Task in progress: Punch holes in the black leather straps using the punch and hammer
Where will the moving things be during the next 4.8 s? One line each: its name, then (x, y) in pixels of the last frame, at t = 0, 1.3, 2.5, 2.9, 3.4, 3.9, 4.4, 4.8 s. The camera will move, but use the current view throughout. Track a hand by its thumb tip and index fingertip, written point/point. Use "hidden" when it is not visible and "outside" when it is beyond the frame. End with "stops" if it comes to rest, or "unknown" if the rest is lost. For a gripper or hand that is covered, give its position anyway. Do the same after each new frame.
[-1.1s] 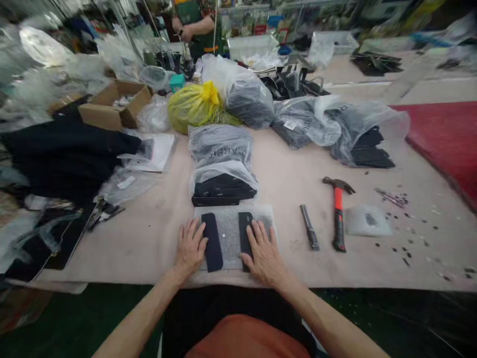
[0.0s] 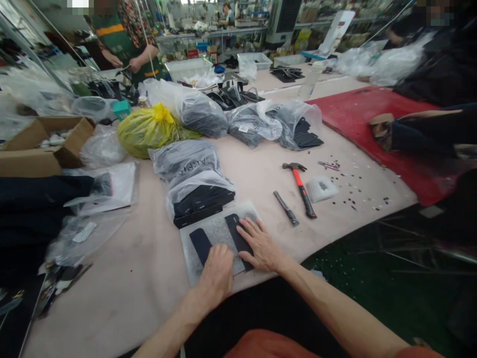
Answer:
metal hole punch: (285, 208) (290, 198) (218, 255) (216, 258) (215, 258) (212, 260) (214, 265) (210, 268)
black leather strap: (239, 240) (226, 238) stops
left hand: (229, 265)/(234, 267) (217, 276)/(217, 257) (217, 251)/(219, 247) (217, 255)/(219, 248) (217, 253)/(218, 247) (216, 262)/(221, 249) (216, 268)/(221, 249) (217, 272)/(222, 251)
right hand: (241, 254)/(237, 228) (279, 213)/(282, 203) (247, 251)/(240, 252) (241, 268)/(236, 267) (239, 272)/(233, 264) (235, 276)/(233, 269) (240, 268)/(234, 265) (244, 271)/(234, 267)

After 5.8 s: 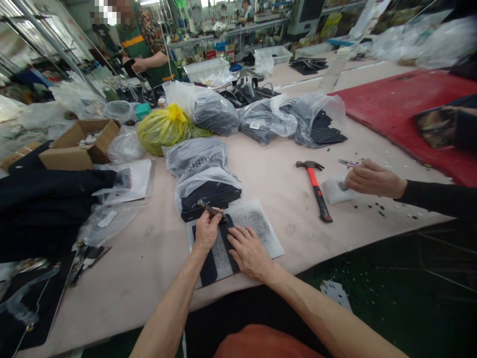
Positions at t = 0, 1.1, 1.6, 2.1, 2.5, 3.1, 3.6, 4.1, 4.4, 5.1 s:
metal hole punch: (212, 210) (218, 213) (223, 212) (224, 212) (223, 212) (224, 212) (226, 214) (215, 212) (211, 213) (216, 214)
red and black claw hammer: (315, 187) (315, 187) (315, 187) (314, 185) (309, 182) (264, 196) (267, 205) (261, 214) (265, 219) (265, 218)
left hand: (221, 214)/(219, 209) (227, 217)/(228, 213) stops
right hand: (231, 251)/(226, 237) (231, 250)/(227, 233) (251, 238)/(245, 225) (314, 205)/(319, 202) (306, 184)/(306, 183) (271, 206)/(280, 216) (275, 214)/(286, 223) (262, 220)/(267, 230) (259, 221)/(261, 229) (259, 222)/(262, 230)

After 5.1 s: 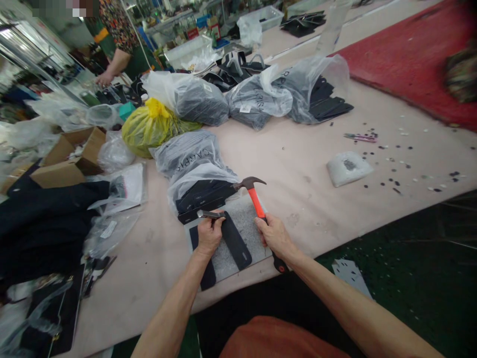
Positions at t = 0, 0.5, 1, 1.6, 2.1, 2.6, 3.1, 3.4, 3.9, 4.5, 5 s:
metal hole punch: (210, 215) (220, 209) (219, 210) (219, 209) (219, 208) (221, 213) (218, 210) (208, 207) (194, 222) (193, 227) (207, 236)
red and black claw hammer: (262, 214) (260, 211) (256, 200) (263, 179) (366, 91) (265, 207) (281, 197) (293, 209) stops
black leather strap: (236, 242) (236, 242) (236, 242) (236, 242) (236, 242) (236, 242) (236, 242) (236, 242) (229, 245) (223, 233) (223, 233)
left hand: (221, 217)/(222, 213) (224, 217)/(224, 214) (223, 219)/(223, 216) (222, 218)/(222, 215) (222, 218)/(223, 217) (222, 218)/(223, 217) (222, 219)/(223, 217) (217, 213)/(219, 211) (208, 226)/(209, 222) (207, 232)/(209, 227) (221, 243)/(221, 236)
right hand: (256, 219)/(260, 226) (259, 215)/(262, 227) (260, 213)/(273, 222) (263, 201)/(275, 210) (296, 173)/(284, 186) (264, 215)/(278, 221) (273, 215)/(272, 203) (232, 260)/(224, 237) (235, 279)/(227, 244) (230, 259)/(225, 232) (239, 258)/(227, 232)

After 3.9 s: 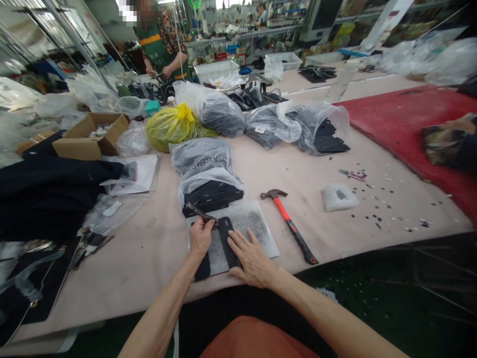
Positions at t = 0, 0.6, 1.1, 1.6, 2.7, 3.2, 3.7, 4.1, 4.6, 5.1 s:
metal hole punch: (201, 214) (200, 218) (212, 229) (212, 236) (215, 241) (213, 246) (215, 241) (212, 237) (202, 227) (209, 228)
black leather strap: (228, 242) (224, 230) (225, 230) (223, 224) stops
left hand: (213, 220)/(214, 218) (212, 224)/(214, 221) (223, 236)/(224, 231) (222, 242)/(222, 236) (222, 246)/(225, 241) (229, 237)/(234, 242) (224, 242)/(229, 236) (223, 243)/(226, 239) (217, 235)/(216, 231) (221, 236)/(223, 231)
right hand: (230, 272)/(228, 240) (228, 254)/(227, 229) (235, 255)/(229, 229) (234, 251)/(230, 227) (211, 199)/(204, 184) (205, 186)/(199, 173) (207, 184)/(198, 172) (236, 238)/(228, 221) (231, 250)/(227, 229) (226, 246)/(226, 224)

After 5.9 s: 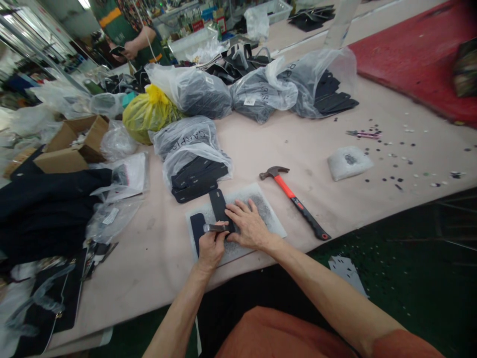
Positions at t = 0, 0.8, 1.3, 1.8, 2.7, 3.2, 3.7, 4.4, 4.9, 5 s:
metal hole punch: (215, 228) (208, 226) (214, 228) (220, 225) (224, 223) (226, 223) (223, 223) stops
red and black claw hammer: (294, 199) (294, 199) (294, 199) (294, 199) (292, 199) (292, 202) (263, 218) (328, 186) (279, 216) (282, 202)
right hand: (229, 238)/(224, 212) (236, 237)/(227, 214) (236, 237)/(227, 215) (235, 238)/(226, 215) (296, 204)/(299, 202) (284, 208)/(286, 209) (270, 230)/(284, 235) (291, 225)/(298, 235) (279, 231)/(291, 236) (284, 217)/(295, 227)

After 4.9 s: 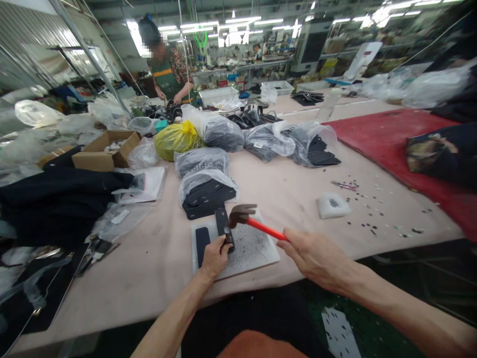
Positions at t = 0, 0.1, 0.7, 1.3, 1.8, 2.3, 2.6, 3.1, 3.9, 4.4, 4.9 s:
metal hole punch: (227, 236) (226, 235) (220, 236) (197, 228) (194, 230) (198, 227) (183, 226) (184, 235) (178, 244) (180, 241) (185, 239)
black leather strap: (223, 228) (223, 228) (223, 228) (224, 232) (256, 206) (289, 201) stops
black leather strap: (203, 250) (203, 250) (203, 250) (203, 250) (203, 250) (203, 250) (209, 251) (209, 252) (220, 238) (233, 242) (227, 241)
left hand: (228, 244)/(231, 241) (228, 244)/(231, 240) (224, 240)/(225, 236) (208, 233)/(209, 233) (207, 232)/(207, 232) (208, 230)/(209, 231) (195, 225)/(196, 228) (195, 235)/(196, 236) (191, 241)/(193, 241) (192, 240)/(194, 240) (196, 240)/(198, 241)
right hand: (277, 241)/(285, 248) (281, 234)/(288, 245) (233, 243)/(225, 232) (221, 227)/(226, 216) (256, 194)/(254, 193) (227, 259)/(225, 242) (209, 286)/(208, 253) (209, 275)/(212, 253) (227, 251)/(224, 247) (234, 232)/(226, 233) (230, 238)/(225, 223)

